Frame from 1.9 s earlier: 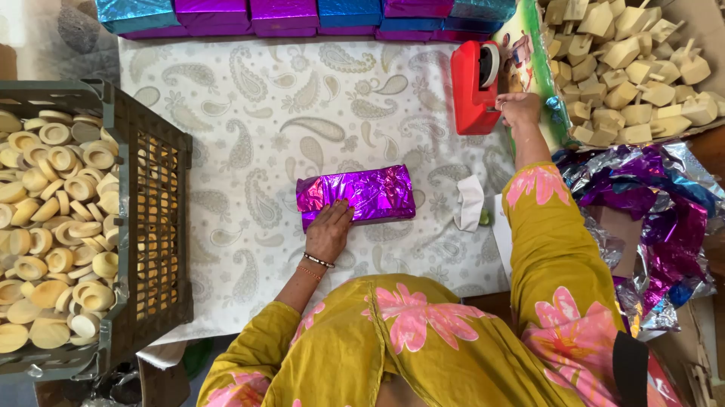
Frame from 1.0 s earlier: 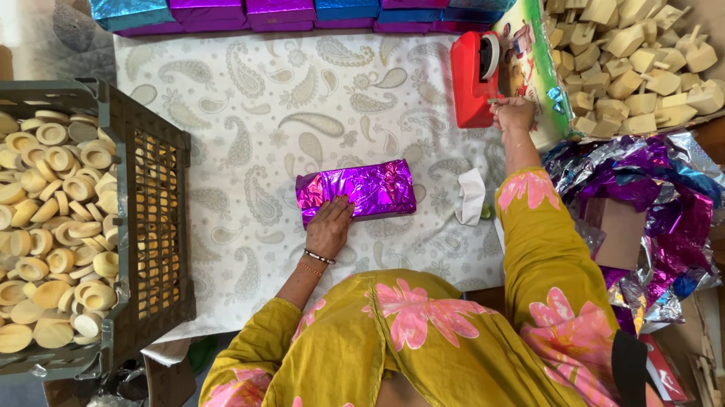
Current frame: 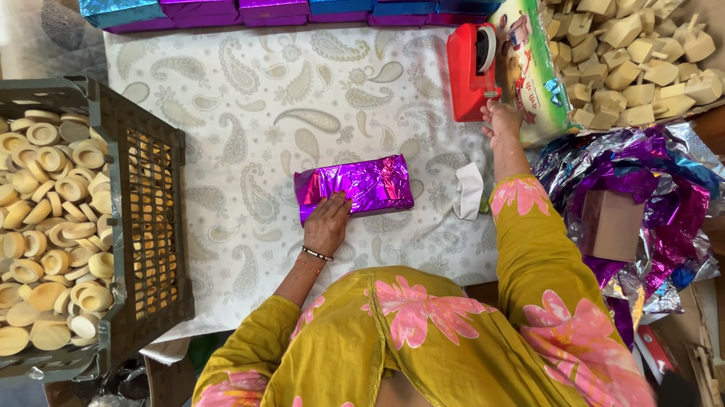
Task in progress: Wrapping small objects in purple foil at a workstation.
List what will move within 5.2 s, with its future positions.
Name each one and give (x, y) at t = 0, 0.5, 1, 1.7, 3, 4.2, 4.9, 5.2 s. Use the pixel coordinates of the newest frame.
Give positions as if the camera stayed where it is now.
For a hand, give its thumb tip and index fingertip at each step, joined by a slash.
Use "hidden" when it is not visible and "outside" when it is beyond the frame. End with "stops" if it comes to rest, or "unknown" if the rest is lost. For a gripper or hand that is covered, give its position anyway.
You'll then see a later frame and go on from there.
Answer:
box wrapped in purple foil: (353, 188) (354, 189) (356, 189) (356, 193) (354, 194) (367, 204) (396, 168) (388, 187)
piece of clear tape: (489, 99) (492, 102) (429, 152) (363, 203) hidden hidden hidden hidden
left hand: (349, 213)/(349, 202) (348, 215)/(350, 202) (349, 216)/(353, 204) (352, 218)/(353, 206) (356, 225)/(355, 210) (354, 201)/(344, 193) (367, 194)/(359, 160) (360, 190)/(356, 176)
right hand: (488, 100)/(488, 102) (490, 106)/(490, 106) (430, 150)/(428, 150) (366, 201)/(368, 203) (405, 228)/(412, 238) (390, 210)/(387, 211) (405, 185)/(420, 166) (410, 199)/(429, 176)

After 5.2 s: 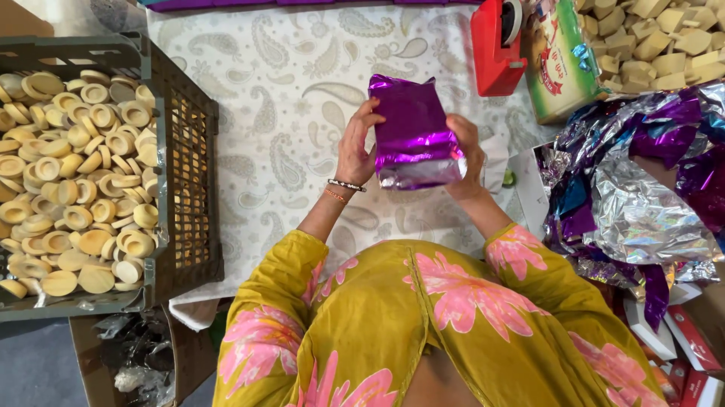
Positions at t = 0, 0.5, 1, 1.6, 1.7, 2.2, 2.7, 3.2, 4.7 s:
box wrapped in purple foil: (413, 131) (401, 177) (402, 162) (399, 158) stops
left hand: (384, 138)/(381, 120) (365, 184)/(375, 167) (401, 179)/(384, 139) (397, 165)/(380, 136) (395, 162)/(379, 135) (392, 157)/(387, 141) (394, 145)/(395, 140) (388, 155)/(381, 141) (394, 153)/(384, 143)
right hand: (435, 143)/(455, 117) (422, 191)/(428, 169) (412, 179)/(425, 148) (407, 158)/(417, 144) (407, 157)/(416, 145) (406, 156)/(412, 143) stops

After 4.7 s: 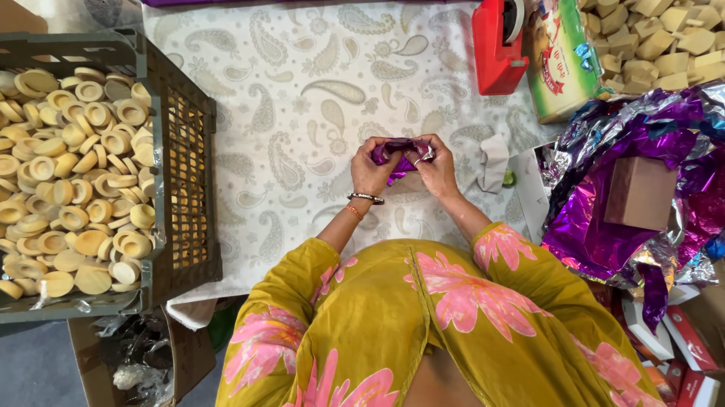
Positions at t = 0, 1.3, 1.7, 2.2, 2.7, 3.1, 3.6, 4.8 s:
right hand: (408, 153)/(412, 143) (430, 159)/(444, 143) (441, 146)/(444, 138) (435, 155)/(438, 145) (454, 154)/(459, 139) (414, 159)/(431, 130) (418, 156)/(418, 145) (418, 153)/(422, 140)

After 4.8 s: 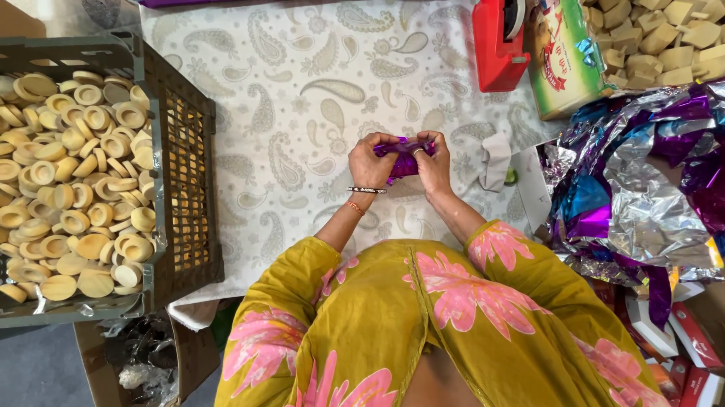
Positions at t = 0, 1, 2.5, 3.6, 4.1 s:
right hand: (416, 149)/(419, 135) (423, 156)/(434, 148) (430, 133)/(432, 129) (430, 154)/(438, 150) (414, 161)/(417, 154)

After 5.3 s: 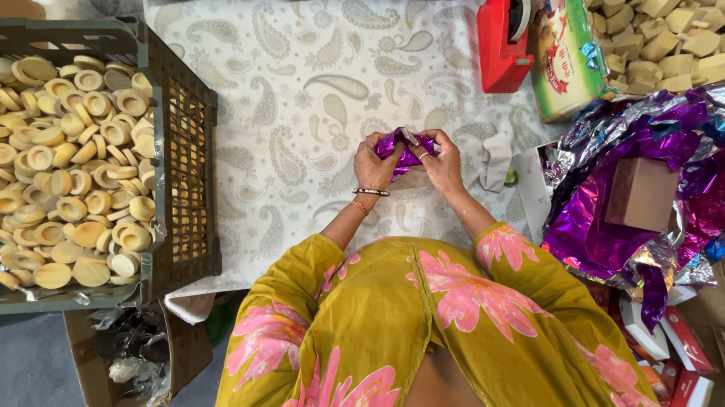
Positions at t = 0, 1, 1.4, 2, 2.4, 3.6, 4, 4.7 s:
left hand: (402, 145)/(389, 143) (398, 149)/(395, 143) (390, 154)/(396, 140) (400, 155)/(380, 133) (389, 148)/(383, 147) (396, 142)/(378, 119) (404, 131)/(405, 119) (402, 133)/(397, 105)

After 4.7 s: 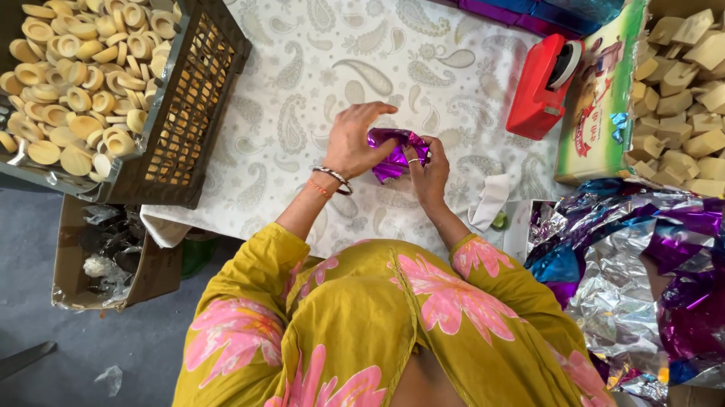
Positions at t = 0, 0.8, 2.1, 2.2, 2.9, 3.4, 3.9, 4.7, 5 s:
left hand: (390, 142)/(394, 113) (356, 134)/(356, 110) (389, 152)/(389, 140) (388, 151)/(389, 143) (382, 153)/(389, 146) (382, 155)/(385, 148) (378, 163)/(381, 131) (377, 162)/(382, 156) (375, 163)/(378, 152)
right hand: (406, 147)/(415, 143) (407, 146)/(415, 143) (401, 148)/(409, 140) (404, 149)/(408, 141) (410, 167)/(402, 150) (411, 166)/(403, 149) (413, 168)/(405, 149) (409, 167)/(408, 162) (410, 169)/(408, 161)

